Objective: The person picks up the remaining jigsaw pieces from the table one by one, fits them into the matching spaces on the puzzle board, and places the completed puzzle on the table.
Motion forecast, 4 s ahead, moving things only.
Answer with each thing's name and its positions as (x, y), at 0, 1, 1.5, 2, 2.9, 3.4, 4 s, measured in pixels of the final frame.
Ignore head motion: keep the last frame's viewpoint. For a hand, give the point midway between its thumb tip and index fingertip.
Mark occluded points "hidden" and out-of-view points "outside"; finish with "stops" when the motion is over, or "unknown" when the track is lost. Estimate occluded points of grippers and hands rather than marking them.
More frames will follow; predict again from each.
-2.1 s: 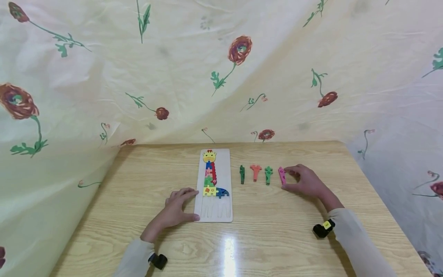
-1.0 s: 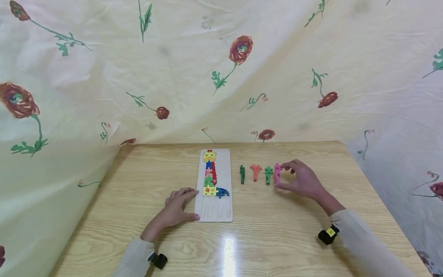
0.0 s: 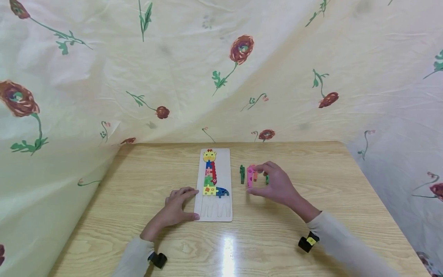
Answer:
pink giraffe leg puzzle piece: (250, 176) (221, 189) (212, 196) (208, 199) (206, 201) stops
right hand: (258, 181) (228, 194) (218, 200) (214, 203) (213, 205) stops

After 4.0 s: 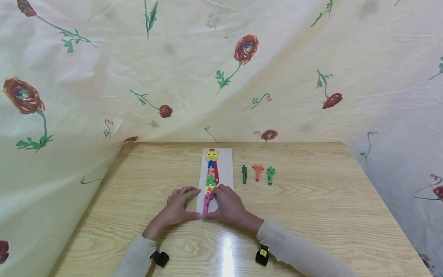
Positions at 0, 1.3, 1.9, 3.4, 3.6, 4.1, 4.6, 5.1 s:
right hand: (214, 208) (212, 205) (215, 204) (275, 171) (276, 172) (280, 173) stops

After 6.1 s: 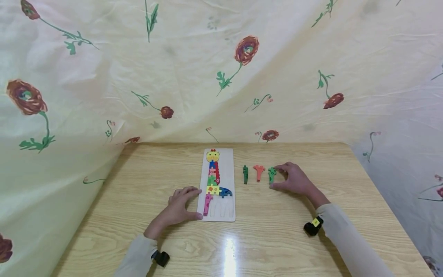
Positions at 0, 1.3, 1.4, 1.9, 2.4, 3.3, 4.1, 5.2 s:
light green giraffe leg puzzle piece: (272, 175) (270, 171) (268, 170) (261, 174) (248, 180) (230, 188) (217, 196) (214, 200)
right hand: (280, 178) (278, 174) (276, 174) (267, 178) (255, 183) (237, 192) (225, 199) (220, 203)

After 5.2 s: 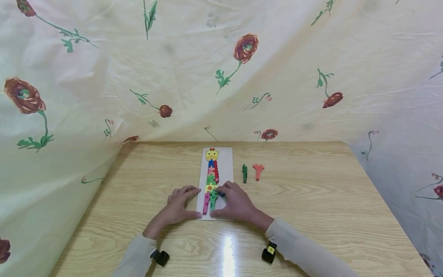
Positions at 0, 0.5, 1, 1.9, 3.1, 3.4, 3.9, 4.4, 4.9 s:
right hand: (220, 202) (220, 203) (219, 204) (222, 198) (262, 170) (268, 166) (268, 168) (267, 172) (266, 173)

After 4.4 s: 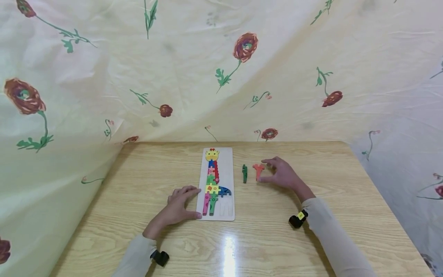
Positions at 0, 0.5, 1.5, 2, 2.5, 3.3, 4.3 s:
orange giraffe leg puzzle piece: (258, 171) (259, 170) (260, 168) (260, 168) (254, 173) (237, 183) (224, 196)
right hand: (267, 171) (266, 172) (267, 173) (267, 172) (261, 178) (244, 188) (231, 201)

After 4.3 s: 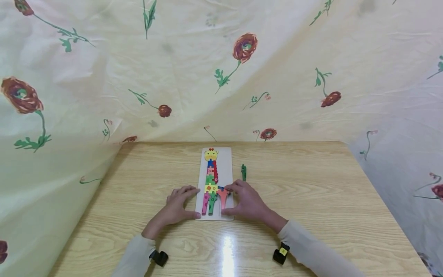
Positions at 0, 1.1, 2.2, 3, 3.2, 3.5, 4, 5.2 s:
right hand: (230, 202) (229, 204) (228, 205) (229, 205) (229, 205) (229, 205) (229, 205) (248, 176)

